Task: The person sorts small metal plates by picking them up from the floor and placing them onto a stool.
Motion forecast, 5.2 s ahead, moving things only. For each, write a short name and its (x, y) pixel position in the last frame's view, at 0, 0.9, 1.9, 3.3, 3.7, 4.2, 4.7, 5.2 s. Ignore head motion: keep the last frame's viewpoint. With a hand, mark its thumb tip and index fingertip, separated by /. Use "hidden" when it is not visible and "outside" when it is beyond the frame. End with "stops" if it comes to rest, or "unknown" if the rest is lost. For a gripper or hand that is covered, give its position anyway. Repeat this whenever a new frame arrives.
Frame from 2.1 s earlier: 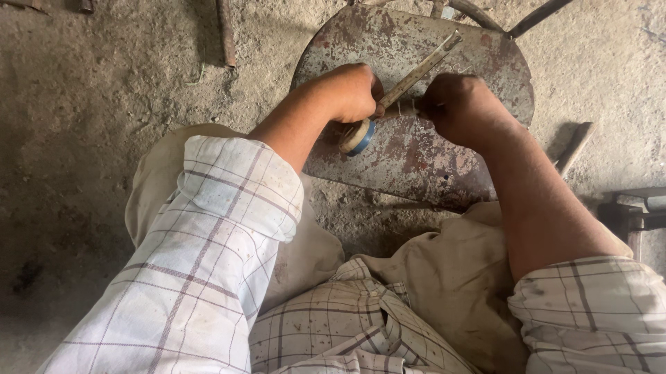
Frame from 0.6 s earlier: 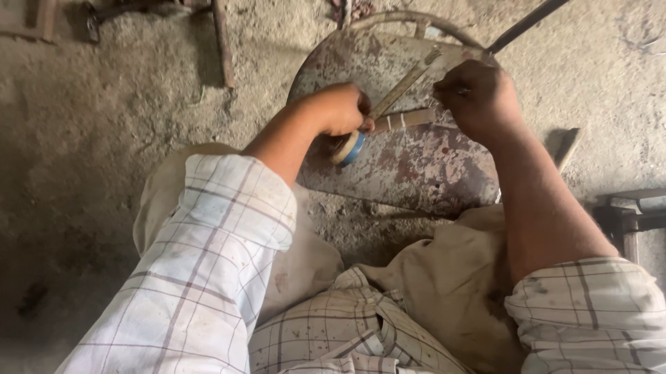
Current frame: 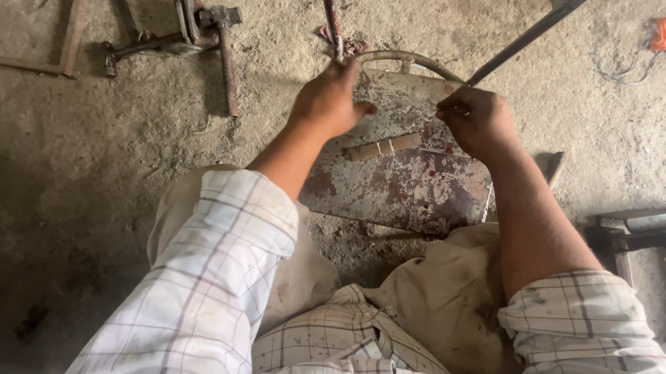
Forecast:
white and blue tape measure: (342, 142) (336, 91) stops
rusty metal strip with chalk marks: (382, 148) (378, 139) (377, 138) (373, 135) (394, 129) (423, 121) (342, 120) (373, 129)
left hand: (373, 107)/(353, 60) (349, 134)/(356, 131) (349, 134)/(354, 130) (350, 136)/(354, 130) (355, 126)/(360, 121) (387, 127)/(394, 113) (323, 109)/(320, 105) (341, 135)/(339, 114)
right hand: (439, 112)/(441, 108) (391, 141)/(397, 135) (394, 138)/(402, 142) (380, 141)/(383, 145) (437, 89)/(440, 90) (656, 172)/(658, 163) (549, 328)/(551, 325) (519, 304)/(517, 298)

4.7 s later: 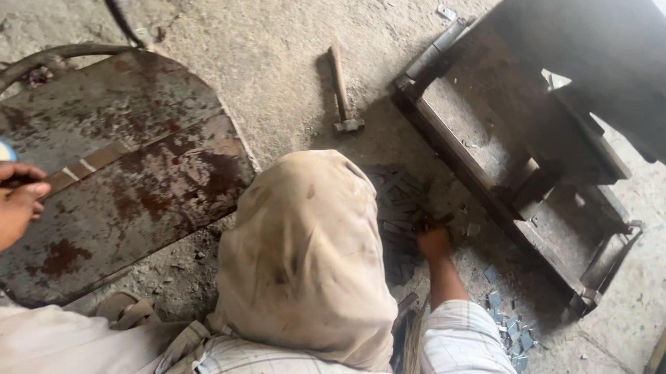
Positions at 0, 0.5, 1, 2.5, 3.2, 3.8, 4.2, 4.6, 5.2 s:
rusty metal strip with chalk marks: (81, 168) (96, 167) (130, 183) (74, 203) stops
small bundle of metal strips: hidden hidden hidden hidden hidden (394, 212) (453, 131) outside outside
left hand: (55, 169)/(49, 167) (71, 193)/(54, 173) (105, 215)/(98, 191) (388, 211)/(383, 201) (387, 195)/(380, 185) (402, 197)/(395, 188) (450, 144)/(416, 96) outside (6, 115)/outside
right hand: (416, 215)/(418, 210) (391, 209)/(390, 203) (363, 206)/(365, 190) (356, 236)/(371, 207) (365, 228)/(378, 208) (385, 216)/(396, 206) (441, 148)/(442, 120) outside outside

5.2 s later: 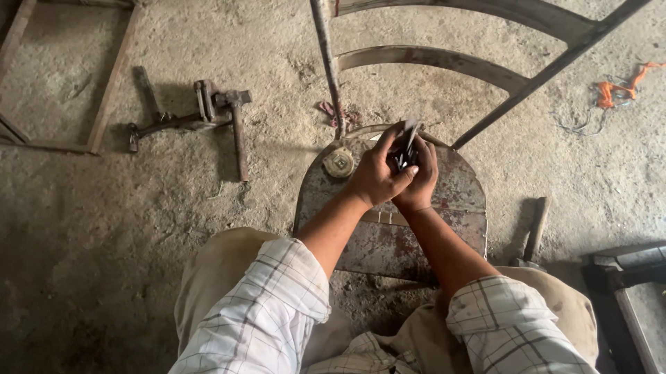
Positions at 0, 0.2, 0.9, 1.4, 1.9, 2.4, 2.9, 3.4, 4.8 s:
small bundle of metal strips: (405, 149) (401, 158) (390, 164) (379, 152) (376, 161) (373, 167) (390, 175) stops
left hand: (414, 166)/(406, 123) (419, 187)/(406, 132) (406, 174)/(402, 149) (393, 162)/(386, 150) (367, 167)/(364, 158) (362, 174)/(356, 167) (340, 182)/(336, 176) (412, 179)/(419, 169) outside
right hand: (392, 158)/(411, 137) (386, 165)/(407, 141) (388, 173)/(397, 155) (384, 171)/(388, 152) (390, 166)/(389, 162) (380, 183)/(382, 152) (413, 144)/(409, 122) (415, 197)/(426, 149) outside/(534, 357)

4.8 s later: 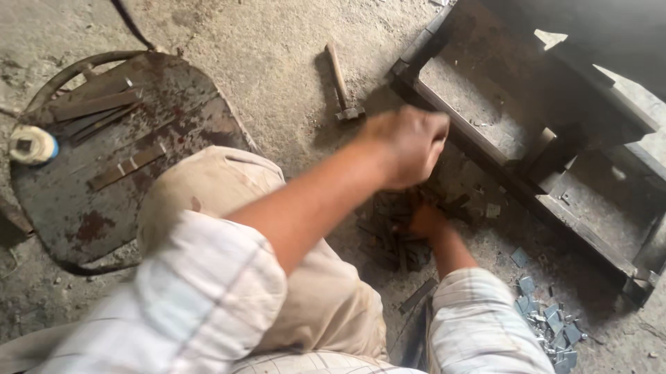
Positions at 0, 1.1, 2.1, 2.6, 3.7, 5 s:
large bundle of metal strips: hidden (408, 209) (378, 141) (333, 43) (59, 149) (151, 124)
left hand: (435, 146)/(430, 146) (433, 161)/(430, 156) (322, 76)/(342, 58) (169, 158)/(196, 151) (34, 143)/(50, 142) (110, 138)/(68, 127)
right hand: (390, 227)/(392, 188) (394, 219)/(399, 199) (339, 110)/(341, 96) (321, 42)/(323, 15) (78, 161)/(59, 131) (175, 87)/(162, 88)

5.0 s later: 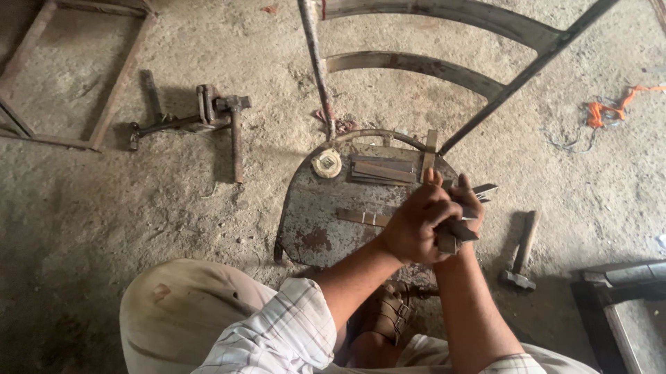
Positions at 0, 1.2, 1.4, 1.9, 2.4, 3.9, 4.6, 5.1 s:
large bundle of metal strips: (458, 216) (467, 192) (463, 193) (469, 196) (503, 179) (457, 197) (467, 187) (442, 182)
left hand: (469, 232)/(461, 213) (422, 216)/(418, 199) (426, 216)/(418, 200) (436, 206)/(429, 189) (414, 179)/(413, 173) (432, 155)/(426, 157) (441, 188)/(443, 179) (357, 148)/(357, 148)
right hand: (461, 185)/(448, 177) (474, 182)/(467, 172) (468, 186)/(464, 183) (471, 188)/(481, 168) (468, 184)/(499, 174) (431, 194)/(445, 192) (458, 182)/(457, 166) (423, 183)/(437, 178)

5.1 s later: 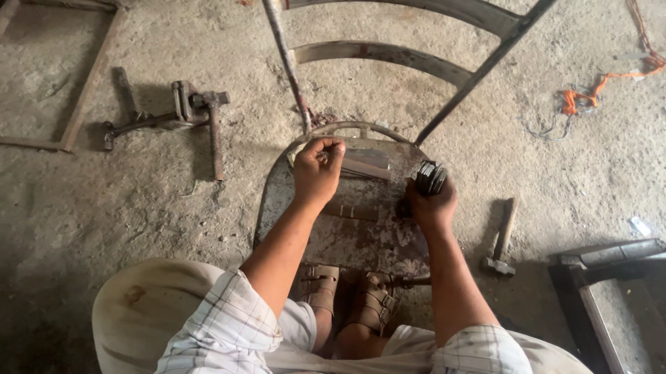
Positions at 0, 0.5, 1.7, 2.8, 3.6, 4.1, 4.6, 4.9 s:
large bundle of metal strips: (428, 181) (345, 169) (349, 185) stops
left hand: (342, 147)/(343, 146) (331, 157)/(331, 157) (334, 192)/(336, 176) (333, 237)/(332, 222) (331, 232)/(333, 223) (339, 231)/(340, 188) (356, 235)/(345, 176) (310, 185)/(308, 175)
right hand: (409, 182)/(423, 176) (346, 189)/(353, 156) (363, 199)/(367, 172) (371, 236)/(366, 221) (389, 233)/(389, 204) (392, 226)/(394, 206) (358, 225)/(362, 215) (457, 198)/(463, 182)

